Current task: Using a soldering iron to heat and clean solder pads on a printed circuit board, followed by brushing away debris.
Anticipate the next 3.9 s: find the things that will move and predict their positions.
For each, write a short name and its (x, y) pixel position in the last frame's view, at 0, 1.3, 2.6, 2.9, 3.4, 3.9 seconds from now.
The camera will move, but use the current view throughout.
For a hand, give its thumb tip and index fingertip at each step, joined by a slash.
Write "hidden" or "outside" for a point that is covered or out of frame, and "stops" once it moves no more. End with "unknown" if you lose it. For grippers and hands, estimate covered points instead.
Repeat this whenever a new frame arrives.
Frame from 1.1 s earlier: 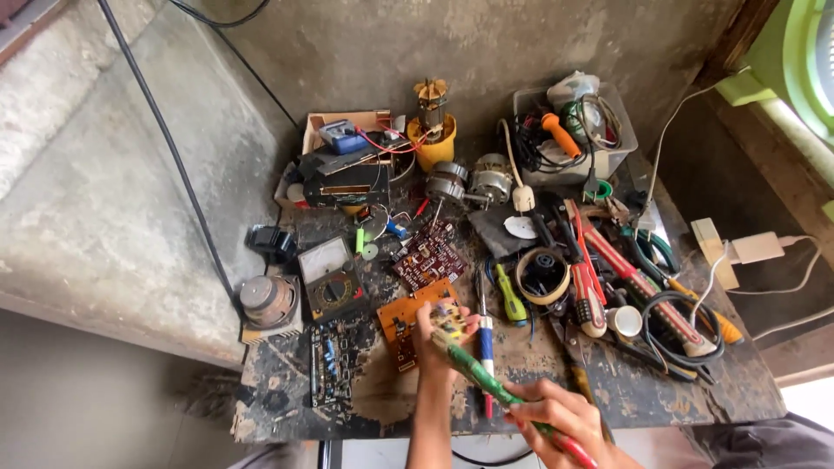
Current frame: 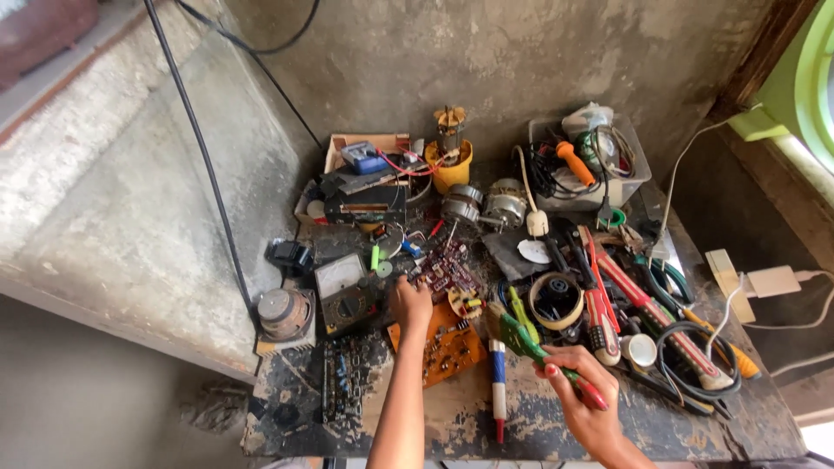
green and red paintbrush: (541, 356) (494, 398) (542, 365) (545, 365) (569, 338) (495, 409)
square maroon circuit board: (446, 275) (471, 314) (485, 334) (487, 356) (493, 338) (469, 330)
left hand: (421, 285)/(409, 278) (445, 336)/(448, 328) (457, 339)/(456, 332) (472, 341)/(471, 332) (461, 339)/(464, 336) (436, 336)/(438, 333)
right hand: (548, 367)/(544, 363) (523, 420)/(519, 432) (582, 416)/(547, 413) (552, 394)/(545, 394) (579, 367)/(569, 367) (525, 432)/(516, 434)

